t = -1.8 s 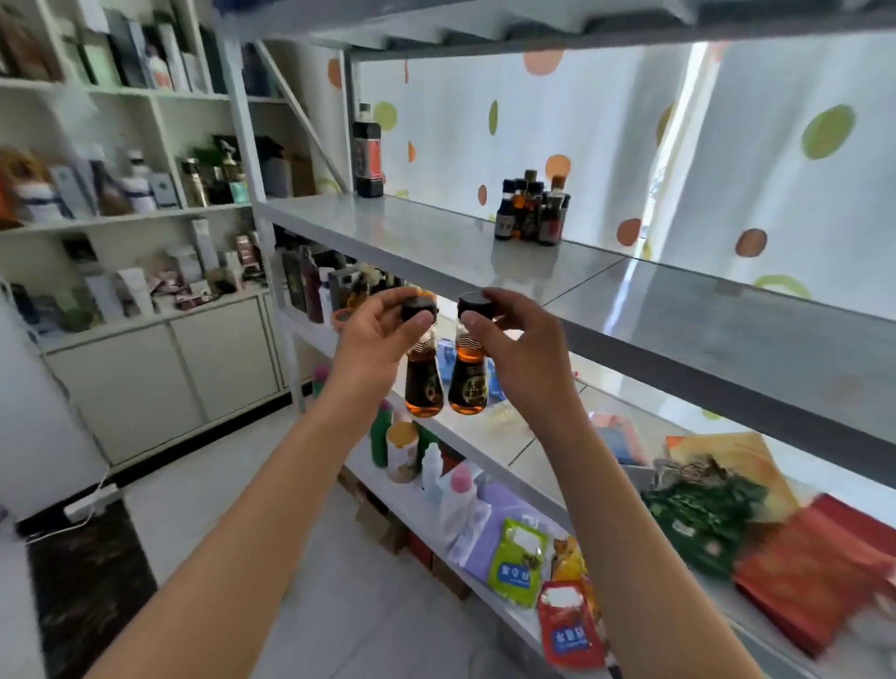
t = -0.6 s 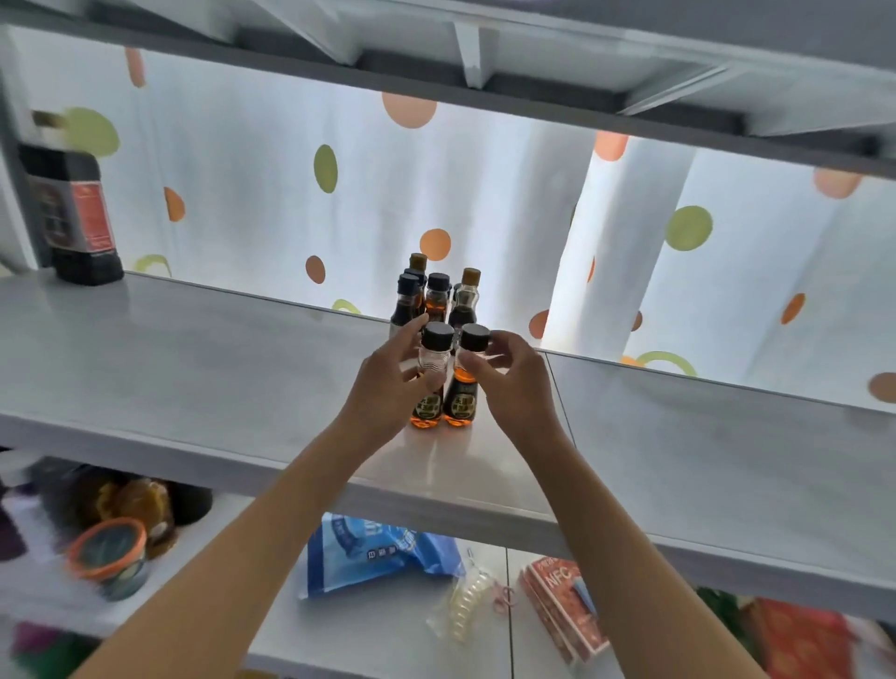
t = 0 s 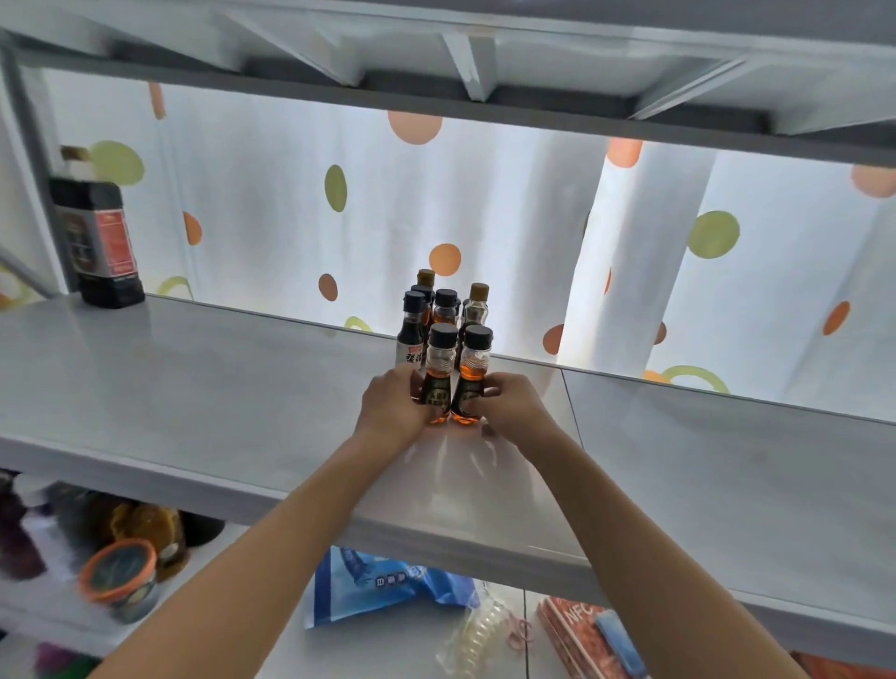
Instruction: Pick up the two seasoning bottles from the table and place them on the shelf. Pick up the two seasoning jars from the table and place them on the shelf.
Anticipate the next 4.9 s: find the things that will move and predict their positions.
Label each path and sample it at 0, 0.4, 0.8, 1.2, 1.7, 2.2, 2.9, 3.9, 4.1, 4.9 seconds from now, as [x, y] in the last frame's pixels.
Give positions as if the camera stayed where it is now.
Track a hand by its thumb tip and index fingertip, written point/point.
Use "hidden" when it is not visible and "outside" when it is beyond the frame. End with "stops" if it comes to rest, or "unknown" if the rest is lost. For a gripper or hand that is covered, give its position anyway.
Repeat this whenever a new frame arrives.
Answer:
small amber oil bottle with black cap: [438, 374] [440, 345] [442, 341] stops
small amber oil bottle with black cap: [472, 374] [470, 349] [468, 344] stops
left hand: [444, 414]/[427, 389] [439, 374]/[432, 362] [433, 371]/[434, 372] [439, 372]/[446, 368] [442, 372]/[452, 366] [440, 397]/[447, 397] outside/[444, 625] unknown
right hand: [465, 407]/[467, 393] [460, 382]/[461, 372] [461, 370]/[479, 374] [469, 382]/[471, 379] [467, 372]/[470, 384] [465, 400]/[459, 401] [573, 620]/[545, 540] unknown

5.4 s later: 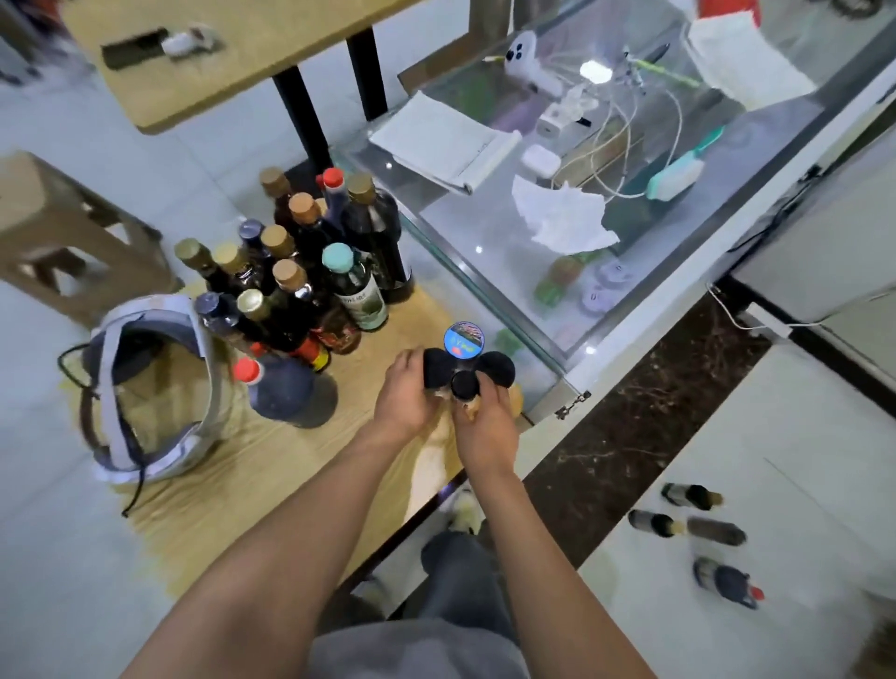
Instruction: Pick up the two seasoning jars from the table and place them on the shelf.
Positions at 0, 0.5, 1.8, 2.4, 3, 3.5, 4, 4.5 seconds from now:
left hand: [437, 401]/[424, 356] [443, 407]/[432, 374] unknown

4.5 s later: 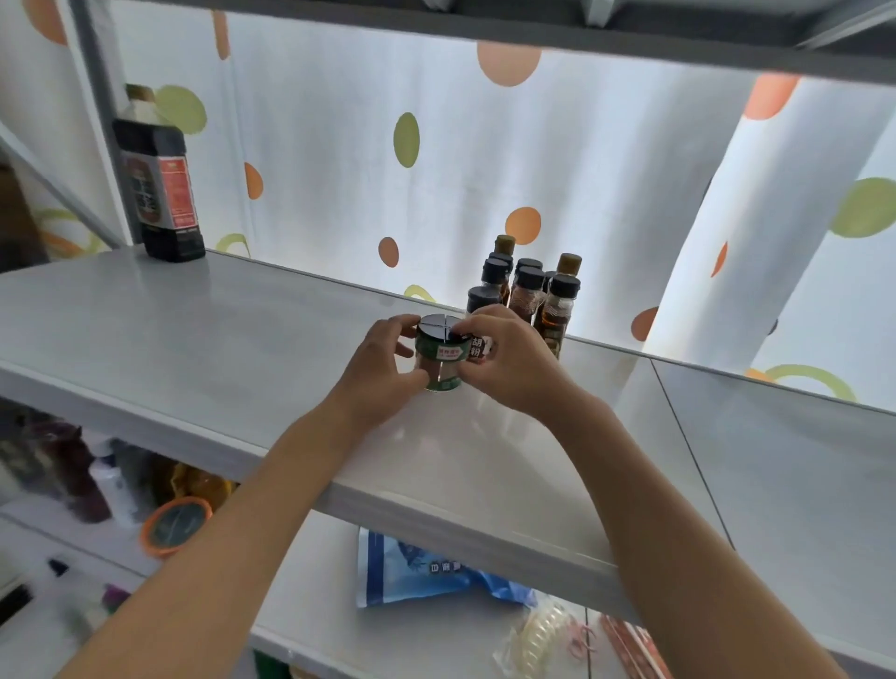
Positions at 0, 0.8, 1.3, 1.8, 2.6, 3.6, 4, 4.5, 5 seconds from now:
green-label seasoning jar: [441, 351] [511, 366] [520, 358] [522, 355] [526, 343] stops
left hand: [426, 370]/[421, 317] [456, 323]/[454, 290] [482, 347]/[474, 320] [480, 344]/[477, 324] [400, 467]/[393, 465] unknown
right hand: [456, 364]/[448, 330] [513, 357]/[526, 351] [512, 344]/[528, 341] [509, 345]/[527, 333] [358, 415]/[348, 397] unknown

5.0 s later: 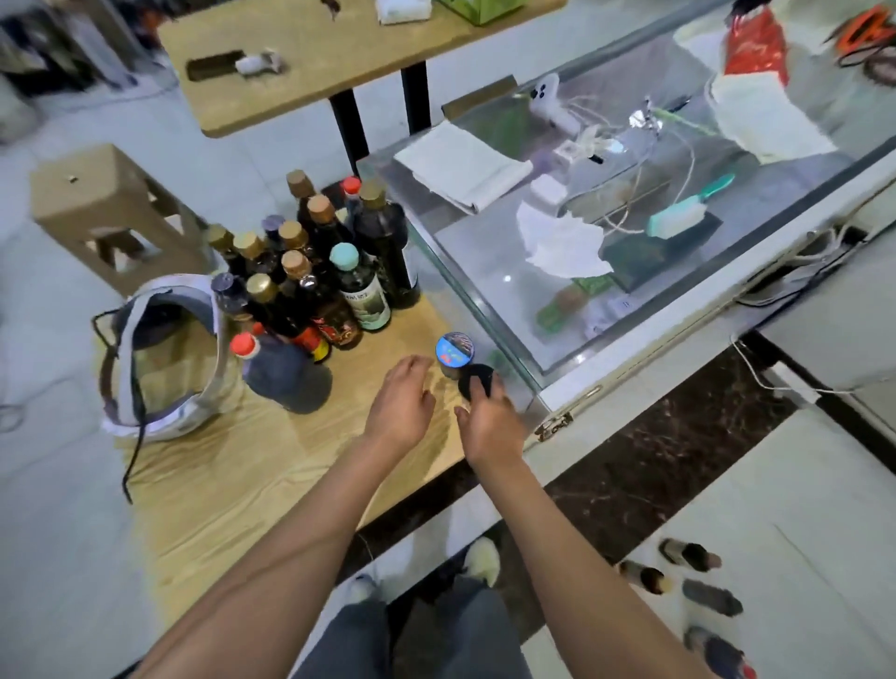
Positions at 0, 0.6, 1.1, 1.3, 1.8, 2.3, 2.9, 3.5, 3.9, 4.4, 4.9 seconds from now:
blue-label seasoning jar: [454, 354] [459, 359] [398, 383] [404, 388] outside hidden hidden hidden hidden hidden hidden
red-label seasoning jar with black lid: [476, 381] [471, 386] [447, 404] [457, 423] outside hidden hidden hidden hidden hidden hidden
left hand: [421, 395]/[429, 362] [454, 371]/[456, 352] [408, 396]/[405, 370] [407, 390]/[414, 358] outside/[746, 562] unknown
right hand: [460, 404]/[477, 375] [467, 406]/[473, 396] [433, 406]/[453, 397] [441, 417]/[474, 400] outside unknown

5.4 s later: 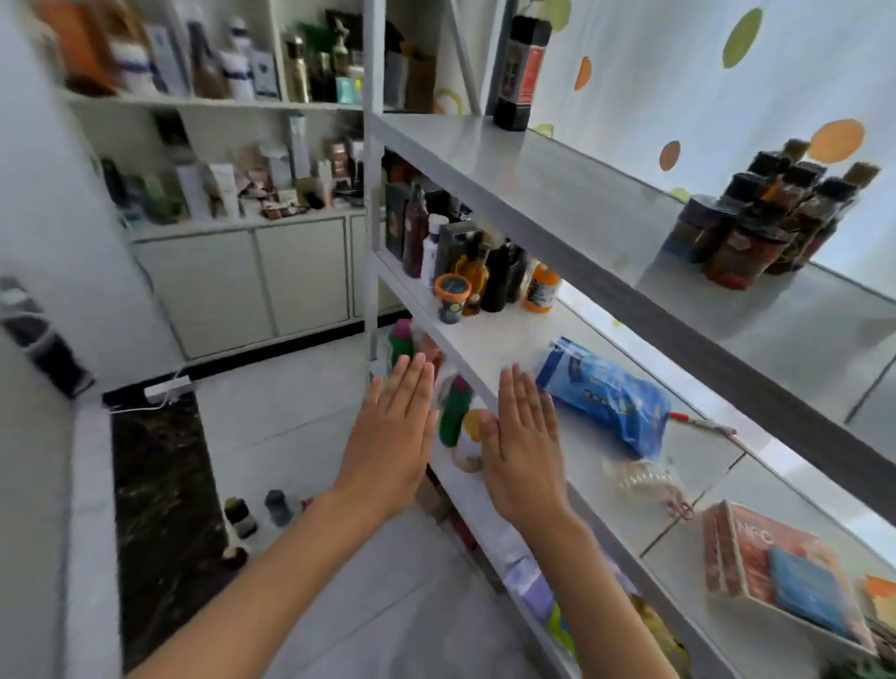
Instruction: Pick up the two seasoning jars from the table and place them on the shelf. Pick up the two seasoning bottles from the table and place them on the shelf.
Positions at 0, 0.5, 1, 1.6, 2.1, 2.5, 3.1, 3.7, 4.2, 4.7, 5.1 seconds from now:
dark sauce bottle with red and yellow label: hidden hidden hidden hidden hidden hidden outside outside [242, 260] [435, 102] [482, 82]
vinegar jug with red cap and handle: hidden hidden hidden hidden hidden hidden outside outside [319, 258] [498, 127] [519, 107]
left hand: [432, 406]/[423, 357] outside unknown
right hand: [489, 407]/[509, 364] outside unknown

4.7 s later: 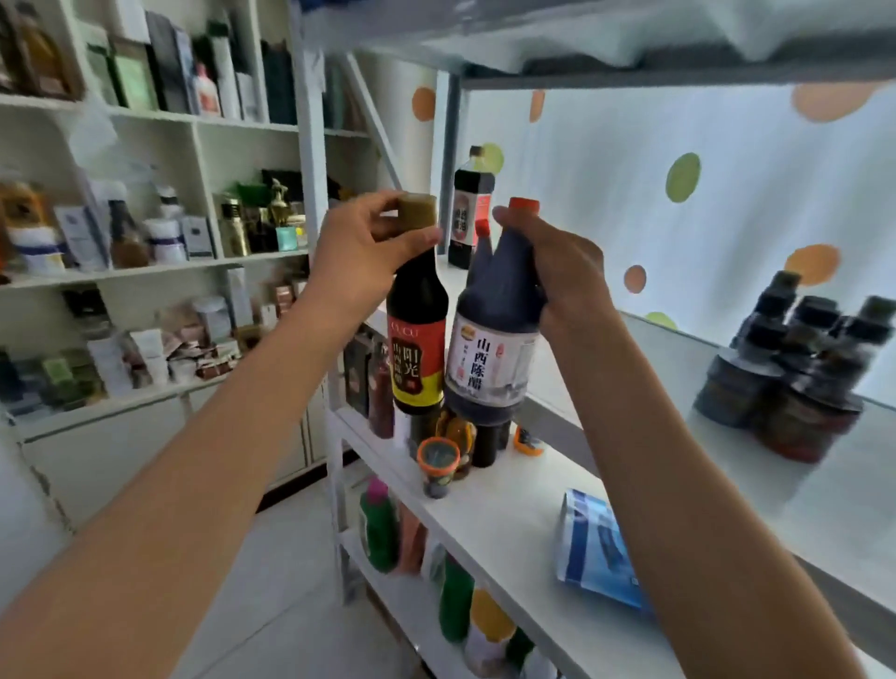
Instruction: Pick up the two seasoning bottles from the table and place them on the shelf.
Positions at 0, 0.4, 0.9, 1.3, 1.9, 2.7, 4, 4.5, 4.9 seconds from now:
dark sauce bottle with red and yellow label: [416, 308] [457, 260] [463, 264] [465, 267] [473, 237] [487, 224] [485, 232] stops
vinegar jug with red cap and handle: [496, 319] [500, 274] [504, 275] [507, 278] [501, 246] [512, 230] [517, 234] [517, 234] hidden
left hand: [437, 237]/[426, 204] [475, 206]/[470, 184] [475, 234]/[473, 219] [470, 308]/[453, 279] [478, 268]/[459, 250] [490, 251]/[479, 236] [459, 313]/[454, 324] [370, 437]/[361, 399] outside
right hand: [490, 211]/[506, 232] [495, 203]/[512, 236] [507, 243]/[534, 230] [503, 310]/[528, 261] [494, 267]/[525, 233] [507, 251]/[534, 221] [479, 319]/[486, 325] [409, 431]/[409, 395] outside

